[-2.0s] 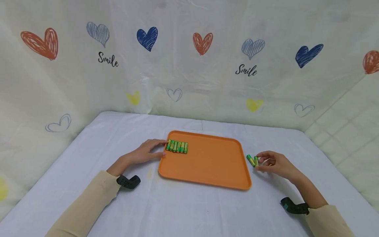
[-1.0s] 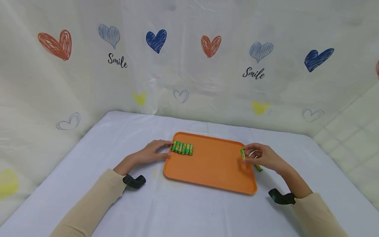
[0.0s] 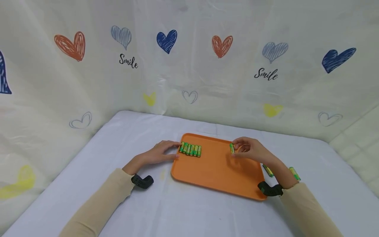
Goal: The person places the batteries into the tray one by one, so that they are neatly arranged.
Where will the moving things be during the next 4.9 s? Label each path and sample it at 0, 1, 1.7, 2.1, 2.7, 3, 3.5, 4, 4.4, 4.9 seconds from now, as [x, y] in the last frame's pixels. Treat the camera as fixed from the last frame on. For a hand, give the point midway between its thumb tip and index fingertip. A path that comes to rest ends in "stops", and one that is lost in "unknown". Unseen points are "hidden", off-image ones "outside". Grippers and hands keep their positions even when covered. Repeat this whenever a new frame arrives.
green and yellow battery: [232, 149] [209, 146] [203, 151] stops
right hand: [238, 150] [214, 148] [209, 152] [209, 152] [215, 152] [220, 153] [236, 154] [252, 155] [263, 161] [273, 170]

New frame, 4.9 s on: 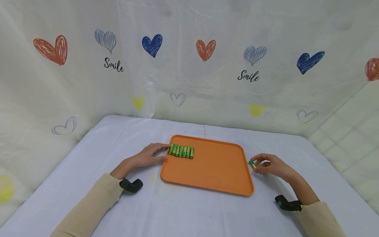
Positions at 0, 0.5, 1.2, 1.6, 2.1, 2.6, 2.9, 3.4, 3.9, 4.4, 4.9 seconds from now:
green and yellow battery: [253, 165] [252, 166] [252, 163] [249, 159] [241, 156] [229, 153] [223, 152] [211, 151] [201, 152] [196, 152] [195, 152]
right hand: [258, 166] [257, 167] [256, 164] [253, 160] [246, 157] [235, 154] [228, 153] [216, 153] [207, 154] [201, 154] [203, 153]

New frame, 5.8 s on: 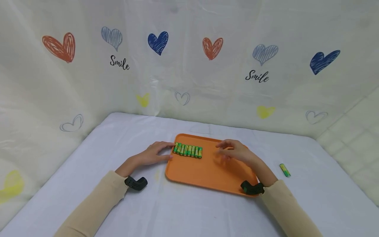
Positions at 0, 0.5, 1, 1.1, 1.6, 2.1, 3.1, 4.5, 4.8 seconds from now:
green and yellow battery: [285, 170] [285, 170] [285, 170] [285, 170] [285, 170] [285, 170] [285, 172] [272, 163] [265, 162]
right hand: [222, 150] [237, 151] [251, 153] [254, 154] [271, 164] [285, 166] [289, 173] [277, 165] [270, 163]

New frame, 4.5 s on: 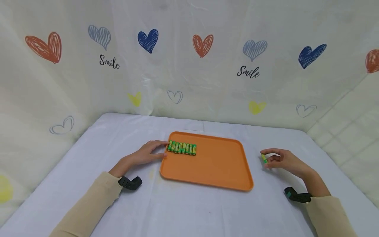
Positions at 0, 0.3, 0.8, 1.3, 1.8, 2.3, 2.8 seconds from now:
green and yellow battery: [264, 159] [257, 157] [243, 153] [228, 150] [213, 149] [200, 150] [196, 151]
right hand: [269, 160] [262, 158] [248, 154] [232, 151] [217, 149] [204, 150] [201, 151]

